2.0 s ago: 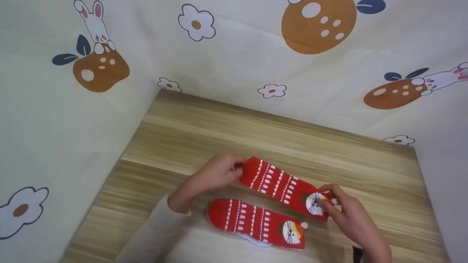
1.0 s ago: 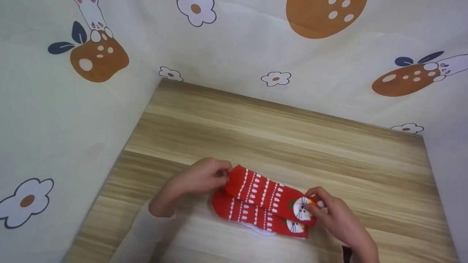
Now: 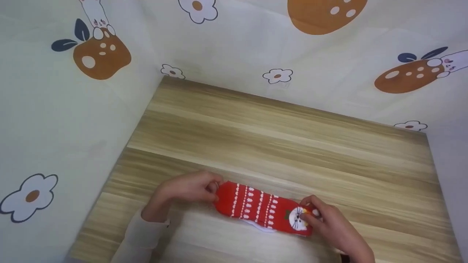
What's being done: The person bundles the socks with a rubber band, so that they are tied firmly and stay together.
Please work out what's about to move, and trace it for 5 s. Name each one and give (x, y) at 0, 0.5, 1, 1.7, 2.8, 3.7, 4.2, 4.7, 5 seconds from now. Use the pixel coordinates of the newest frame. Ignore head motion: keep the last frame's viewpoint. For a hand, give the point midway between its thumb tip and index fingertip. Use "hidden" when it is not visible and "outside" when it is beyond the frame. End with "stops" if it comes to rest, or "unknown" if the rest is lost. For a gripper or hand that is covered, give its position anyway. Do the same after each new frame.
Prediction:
red patterned sock with cat face: (262, 208) (261, 209) (261, 209) (262, 210) (264, 215) (265, 217) stops
yellow rubber band: hidden hidden hidden hidden (346, 256) (356, 245) (363, 228) (368, 228) (356, 224)
left hand: (218, 199) (217, 201) (215, 195) (243, 193) (270, 209) (277, 214) stops
right hand: (296, 214) (295, 215) (299, 215) (323, 224) (356, 262) (354, 242) (366, 223) (365, 225) (347, 218)

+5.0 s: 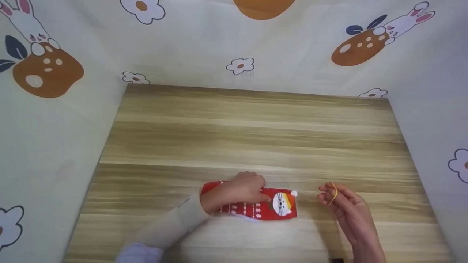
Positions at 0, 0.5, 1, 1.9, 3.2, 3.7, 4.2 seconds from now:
red patterned sock with cat face: (251, 207) (250, 208) (251, 207) (256, 206) (254, 204) (254, 199) (255, 197)
yellow rubber band: (333, 194) (306, 192) (299, 203) (280, 193) (278, 187) (281, 190) (281, 191)
left hand: (263, 202) (267, 204) (271, 200) (275, 198) (277, 190) (274, 182) (272, 174)
right hand: (326, 190) (302, 193) (296, 202) (277, 193) (270, 185) (274, 191) (272, 194)

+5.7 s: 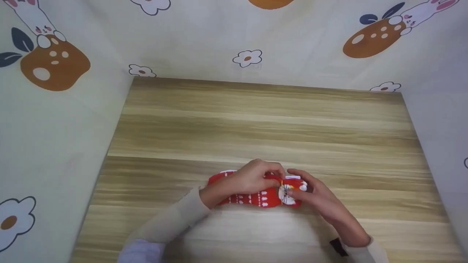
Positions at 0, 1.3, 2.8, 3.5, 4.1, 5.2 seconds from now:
red patterned sock with cat face: (257, 197) (260, 187) (245, 174) (240, 173) (241, 173) (264, 150)
yellow rubber band: (282, 190) (283, 185) (285, 173) (284, 172) (291, 178) (281, 175)
left hand: (282, 185) (260, 181) (281, 184) (279, 179) (278, 177) (263, 152)
right hand: (284, 184) (289, 178) (301, 196) (285, 181) (292, 188) (290, 180)

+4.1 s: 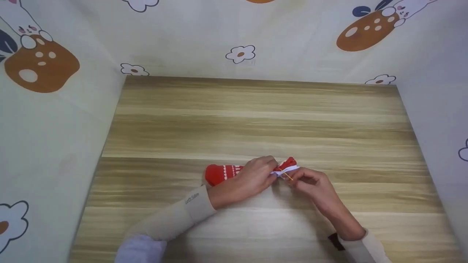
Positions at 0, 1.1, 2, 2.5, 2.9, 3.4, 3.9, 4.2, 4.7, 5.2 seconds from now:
red patterned sock with cat face: (237, 170) (259, 147) (255, 145) (268, 175) (270, 177) (271, 175) (230, 169) (265, 173) (255, 182) (250, 183)
yellow rubber band: (287, 174) (277, 171) (271, 173) (281, 175) (281, 176) (275, 178) (276, 172) (278, 173) (279, 182) (279, 185)
left hand: (274, 174) (259, 149) (257, 148) (273, 174) (275, 178) (275, 176) (269, 172) (260, 177) (249, 190) (240, 186)
right hand: (288, 184) (286, 176) (272, 183) (277, 172) (273, 179) (271, 178) (280, 175) (285, 179) (287, 189) (282, 196)

